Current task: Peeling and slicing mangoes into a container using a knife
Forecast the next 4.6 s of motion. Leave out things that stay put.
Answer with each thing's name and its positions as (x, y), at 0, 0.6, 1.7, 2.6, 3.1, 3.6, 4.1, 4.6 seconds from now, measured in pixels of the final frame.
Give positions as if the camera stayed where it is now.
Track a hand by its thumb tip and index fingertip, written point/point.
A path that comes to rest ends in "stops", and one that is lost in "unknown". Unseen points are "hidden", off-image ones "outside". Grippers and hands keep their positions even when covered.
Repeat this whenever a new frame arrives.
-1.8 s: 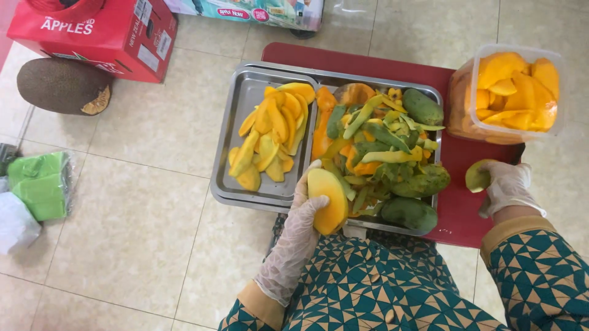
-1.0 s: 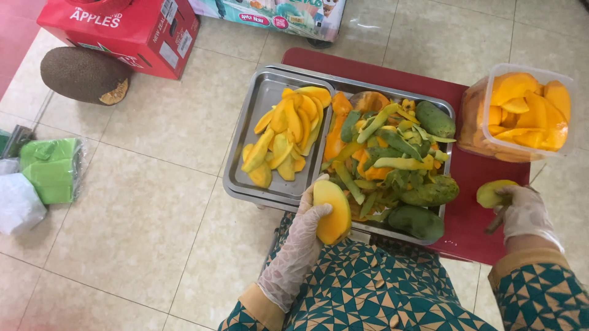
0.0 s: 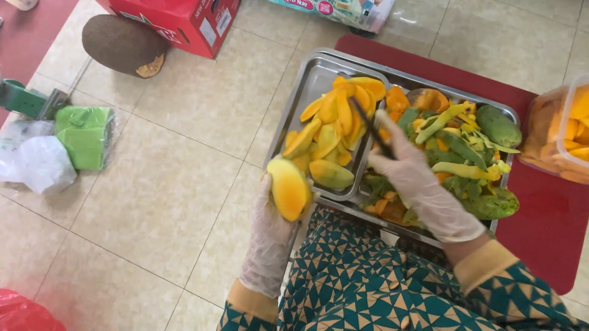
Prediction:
peeled mango: (289, 188) (315, 169) (342, 171) (346, 182) (341, 183) (339, 185) (338, 187) (325, 191)
black-bladed knife: (371, 127) (372, 162) (364, 201) (363, 189) (359, 187) (358, 182) (355, 162) (366, 177)
left hand: (265, 171)/(276, 161) (288, 148)/(301, 139) (325, 154)/(332, 136) (330, 161)/(336, 152) (322, 164)/(330, 160) (325, 158)/(344, 165) (330, 153)/(347, 169) (318, 161)/(336, 173)
right hand: (369, 162)/(379, 112) (380, 182)/(378, 147) (380, 226)/(365, 176) (362, 209)/(361, 155) (360, 208)/(357, 162) (358, 196)/(352, 153) (360, 177)/(350, 148) (358, 151)/(358, 186)

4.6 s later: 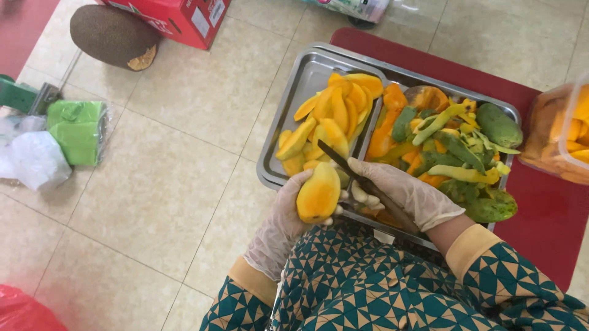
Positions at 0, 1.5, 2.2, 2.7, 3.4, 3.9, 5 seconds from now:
peeled mango: (318, 193) (324, 173) (334, 171) (335, 173) (329, 177) (333, 178) (310, 180)
black-bladed knife: (359, 179) (341, 213) (339, 212) (333, 203) (353, 197) (365, 185) (344, 108)
left hand: (311, 163)/(330, 175) (306, 146)/(335, 156) (322, 155)/(333, 131) (320, 158)/(343, 142) (319, 160)/(342, 143) (326, 159)/(348, 137) (296, 164)/(306, 152)
right hand: (350, 153)/(351, 188) (352, 234)/(336, 187) (346, 233)/(338, 179) (340, 229)/(337, 178) (339, 211)/(338, 161) (353, 196)/(352, 149) (352, 128)/(349, 101)

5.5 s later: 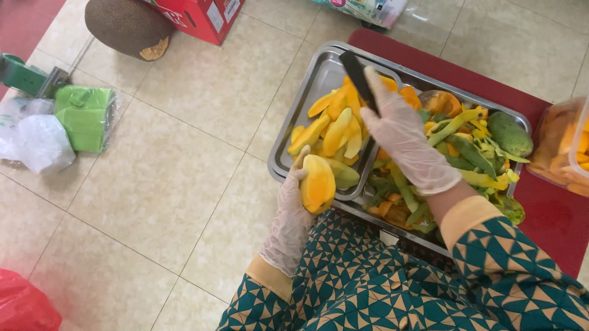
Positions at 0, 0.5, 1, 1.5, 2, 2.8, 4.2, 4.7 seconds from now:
peeled mango: (318, 184) (335, 166) (346, 168) (358, 178) (359, 189) (364, 192) (360, 195) (361, 197)
black-bladed knife: (361, 85) (354, 189) (356, 196) (359, 188) (355, 184) (358, 179) (360, 166) (361, 169)
left hand: (306, 171)/(304, 149) (319, 140)/(316, 130) (330, 130)/(335, 131) (332, 148)/(343, 139) (339, 154)/(344, 147) (371, 193)/(357, 144) (353, 185)/(366, 161) (352, 180)/(357, 182)
right hand: (363, 110)/(369, 67) (361, 216)/(359, 167) (358, 216)/(364, 170) (356, 211)/(366, 157) (359, 215)/(362, 156) (351, 211)/(363, 147) (354, 194)/(365, 149) (362, 204)/(366, 168)

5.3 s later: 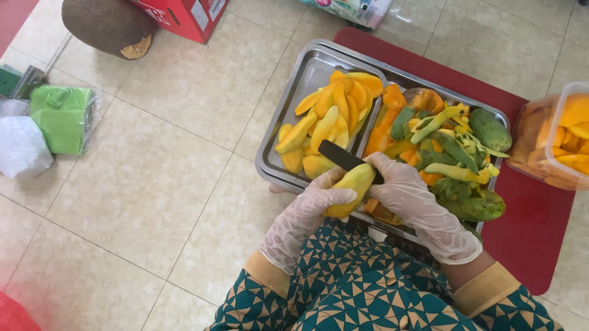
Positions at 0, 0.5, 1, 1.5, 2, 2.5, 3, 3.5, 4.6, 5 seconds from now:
peeled mango: (350, 190) (330, 149) (293, 111) (289, 115) (306, 120) (321, 122) (326, 125) (333, 138) (341, 162) (346, 165)
black-bladed knife: (350, 163) (351, 142) (317, 67) (347, 68) (339, 169) (352, 164) (351, 165) (353, 174) (335, 158) (340, 145)
left hand: (358, 194)/(359, 170) (334, 156)/(323, 135) (284, 93)/(280, 84) (279, 92)/(278, 82) (282, 95)/(294, 87) (289, 92)/(307, 88) (299, 91)/(318, 95) (309, 90)/(339, 108) (310, 124)/(343, 113) (303, 125)/(342, 118)
right hand: (362, 192)/(360, 167) (340, 160)/(349, 121) (317, 102)/(319, 86) (340, 93)/(342, 59) (346, 185)/(347, 144) (356, 185)/(361, 140) (350, 180)/(359, 135) (354, 188)/(357, 139) (333, 182)/(341, 129) (329, 177)/(346, 124)

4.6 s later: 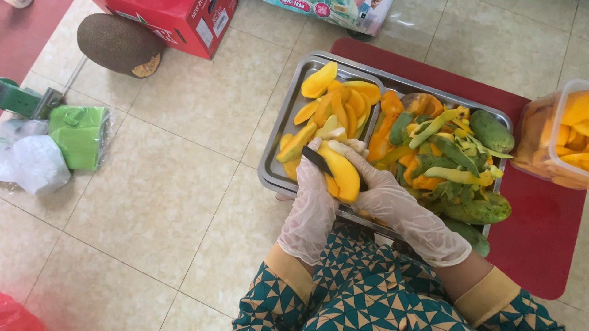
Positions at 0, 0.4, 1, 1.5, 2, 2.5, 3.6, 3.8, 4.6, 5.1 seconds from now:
peeled mango: (341, 173) (345, 177) (348, 179) (346, 179) (342, 180) (344, 184) (303, 173) (287, 175) (275, 170) (276, 169)
black-bladed knife: (332, 171) (337, 158) (340, 161) (338, 156) (333, 159) (335, 156) (376, 140) (340, 140) (303, 126) (297, 121)
narrow yellow mango slice: hidden hidden hidden hidden hidden hidden (359, 151) (333, 163) (302, 156) (298, 153)
left hand: (308, 137)/(340, 125) (300, 139)/(339, 130) (339, 169)/(343, 156) (345, 165)/(347, 152) (331, 164)/(334, 166) (334, 163)/(337, 167) (288, 151)/(308, 150) (266, 162)/(285, 156) (274, 162)/(269, 155) (278, 160)/(272, 152)
right hand: (332, 195)/(338, 142) (327, 190)/(342, 136) (340, 189)/(348, 140) (347, 178)/(347, 144) (353, 180)/(346, 147) (348, 172)/(348, 145) (359, 151)/(371, 116) (330, 162)/(336, 124) (299, 148)/(305, 121) (300, 142)/(300, 114)

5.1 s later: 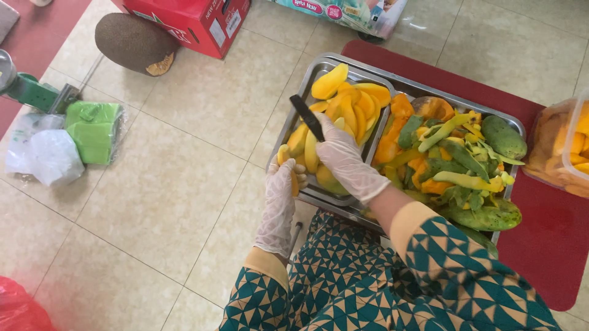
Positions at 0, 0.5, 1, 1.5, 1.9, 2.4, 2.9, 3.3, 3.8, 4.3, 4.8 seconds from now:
peeled mango: (288, 168) (340, 153) (474, 202) hidden hidden hidden hidden hidden hidden hidden hidden
black-bladed knife: (311, 120) (506, 153) (573, 240) (541, 237) (541, 241) (585, 239) (506, 212) (480, 183) (460, 205) (458, 202) (461, 200)
unpeeled green mango: (481, 243) (481, 243) (481, 243) (481, 243) (470, 240) (505, 239) (496, 206) (458, 184) (448, 174) (447, 175) (427, 179)
narrow yellow mango slice: (311, 153) (323, 146) stops
left hand: (290, 159)/(284, 150) (343, 152)/(342, 134) (452, 205)/(481, 182) (454, 208)/(473, 205) (472, 241)/(504, 231) (485, 257)/(519, 210) (461, 228)/(517, 164) (437, 153)/(451, 161) (423, 140)/(429, 151) (415, 143)/(428, 155) (408, 147)/(419, 159)
right hand: (313, 142)/(314, 113) (497, 129)/(515, 80) (571, 218)/outside (529, 224)/(539, 210) (522, 237)/(528, 216) (571, 243)/outside (493, 211)/(494, 201) (453, 215)/(489, 157) (454, 225)/(471, 167) (452, 221)/(480, 166) (450, 217)/(464, 162)

